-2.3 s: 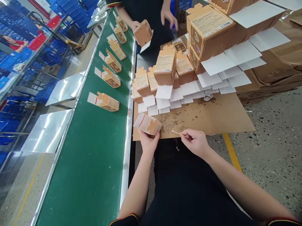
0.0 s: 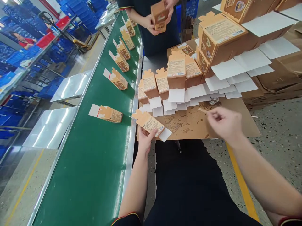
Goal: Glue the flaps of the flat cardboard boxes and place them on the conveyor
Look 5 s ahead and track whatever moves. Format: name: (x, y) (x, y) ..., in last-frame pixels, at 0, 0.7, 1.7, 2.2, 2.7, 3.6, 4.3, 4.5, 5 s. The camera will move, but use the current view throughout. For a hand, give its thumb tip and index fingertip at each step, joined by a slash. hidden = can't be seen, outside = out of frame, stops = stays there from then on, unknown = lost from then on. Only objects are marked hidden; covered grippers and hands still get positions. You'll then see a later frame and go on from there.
thin glue swab: (203, 111) (175, 139) (183, 136) (188, 136) (217, 102) (171, 136) (179, 148) (177, 149) (186, 139)
brown printed carton: (149, 123) (153, 126) (107, 135) (116, 93) stops
brown printed carton: hidden (155, 73) (155, 73) (155, 73) (129, 105) (152, 124) (160, 128) (160, 128) (108, 128)
left hand: (155, 129)/(147, 122) (162, 132)/(145, 126) (120, 135)/(99, 139) (151, 91)/(139, 72) (134, 118)/(122, 106) (160, 132)/(148, 123) (165, 136)/(151, 129) (163, 136)/(150, 129) (122, 128)/(107, 128)
right hand: (204, 116)/(203, 120) (179, 142)/(181, 148) (188, 138)/(188, 144) (194, 137)/(193, 143) (217, 104)/(221, 111) (172, 138)/(175, 144) (183, 150)/(185, 157) (184, 151)/(186, 159) (192, 141)/(192, 148)

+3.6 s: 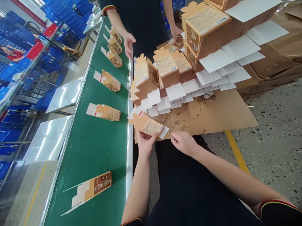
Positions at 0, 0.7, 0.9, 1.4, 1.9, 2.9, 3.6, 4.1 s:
thin glue swab: (169, 134) (178, 146) (176, 147) (184, 136) (195, 122) (217, 93) (210, 93) (170, 131)
brown printed carton: (147, 125) (155, 129) (155, 128) (105, 133) (111, 54) stops
brown printed carton: (145, 74) (145, 74) (145, 74) (145, 74) (145, 74) (151, 127) (142, 127) (146, 127)
left hand: (158, 132)/(145, 123) (164, 135)/(149, 130) (162, 135)/(147, 130) (120, 131)/(104, 133) (127, 117)/(111, 113) (142, 137)/(140, 126) (155, 133)/(144, 125) (158, 133)/(144, 125)
right hand: (171, 136)/(174, 142) (183, 147)/(184, 154) (183, 148)/(186, 156) (190, 138)/(191, 144) unknown

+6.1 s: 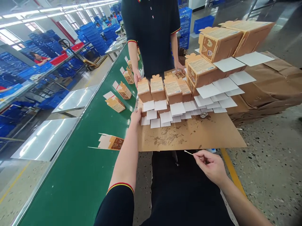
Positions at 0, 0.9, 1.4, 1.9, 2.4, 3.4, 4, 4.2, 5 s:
thin glue swab: (189, 153) (166, 146) (175, 152) (180, 154) (189, 147) (192, 146) (166, 147) (166, 150) (178, 152)
brown printed carton: (141, 105) (145, 134) (154, 137) (128, 144) (115, 114) stops
brown printed carton: (144, 90) (144, 90) (144, 90) (144, 90) (144, 90) (125, 115) (142, 137) (144, 137) (154, 140)
left hand: (141, 107)/(142, 111) (151, 140)/(143, 134) (161, 148)/(146, 140) (141, 146)/(124, 143) (102, 163)/(78, 174) (120, 126)/(121, 123) (151, 141)/(144, 135) (153, 142)/(144, 136) (162, 147)/(147, 144)
right hand: (193, 154)/(193, 160) (167, 148)/(170, 154) (180, 156)/(182, 163) (184, 155)/(186, 162) (193, 148)/(195, 154) (197, 148)/(199, 155) (169, 148)/(172, 155) (168, 151)/(171, 157) (182, 153)/(182, 159)

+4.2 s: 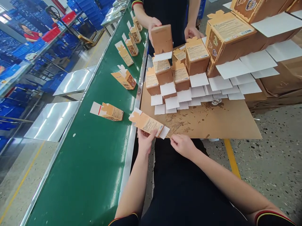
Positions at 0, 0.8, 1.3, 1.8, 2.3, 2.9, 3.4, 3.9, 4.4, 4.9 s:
thin glue swab: (169, 137) (183, 140) (189, 136) (198, 132) (222, 111) (220, 101) (172, 130) (177, 135) (181, 139) (190, 135)
brown printed carton: (148, 124) (157, 128) (98, 140) (110, 96) stops
brown printed carton: (163, 70) (163, 70) (163, 70) (163, 70) (161, 72) (144, 123) (150, 121) (157, 123) (160, 123) (134, 137)
left hand: (157, 129)/(147, 122) (165, 134)/(150, 130) (115, 136)/(96, 143) (117, 126)/(106, 126) (160, 91)/(155, 75) (143, 131)/(140, 121) (157, 128)/(143, 118) (165, 131)/(148, 123) (167, 131)/(152, 123) unknown
right hand: (172, 138)/(175, 144) (186, 141)/(186, 147) (193, 138)/(195, 144) (203, 135)/(203, 141) (224, 114)/(224, 119) (222, 104)/(223, 107) (175, 132)/(176, 138) (181, 138)/(183, 144) (186, 141)/(187, 147) (194, 136)/(196, 141)

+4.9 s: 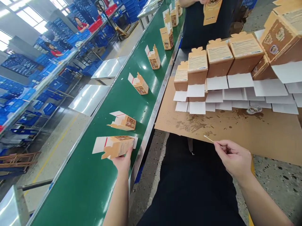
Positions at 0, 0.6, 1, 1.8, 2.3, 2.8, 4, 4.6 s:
thin glue swab: (209, 139) (199, 133) (228, 139) (233, 142) (224, 138) (196, 134) (198, 141) (207, 140)
brown printed carton: (155, 125) (117, 135) (130, 123) stops
brown printed carton: hidden hidden (192, 57) (192, 57) (178, 70) (176, 112) (183, 119) (125, 123)
right hand: (214, 141)/(214, 147) (202, 136)/(205, 142) (232, 141)/(230, 149) (242, 147)/(233, 152) (231, 141)/(226, 146) (201, 137)/(201, 144) (202, 146)/(202, 153) (211, 142)/(211, 149)

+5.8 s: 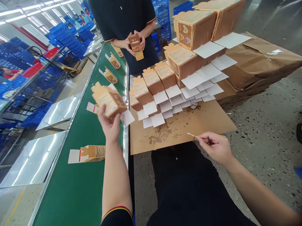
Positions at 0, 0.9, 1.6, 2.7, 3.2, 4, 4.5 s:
thin glue swab: (192, 135) (199, 104) (161, 142) (179, 140) (186, 135) (198, 109) (199, 105)
brown printed carton: (109, 102) (137, 139) (136, 138) (98, 159) (92, 153) stops
brown printed carton: hidden (128, 94) (128, 94) (128, 94) (128, 94) (112, 101) (133, 145)
left hand: (119, 114)/(107, 104) (150, 143)/(138, 135) (152, 141)/(137, 136) (118, 154)/(97, 163) (97, 162)/(65, 171) (114, 105)/(114, 102) (143, 148)/(135, 137)
right hand: (196, 137)/(198, 143) (199, 105)/(204, 109) (165, 142)/(168, 147) (181, 140)/(184, 146) (189, 137)/(192, 142) (201, 113)/(202, 117) (202, 107)/(202, 110)

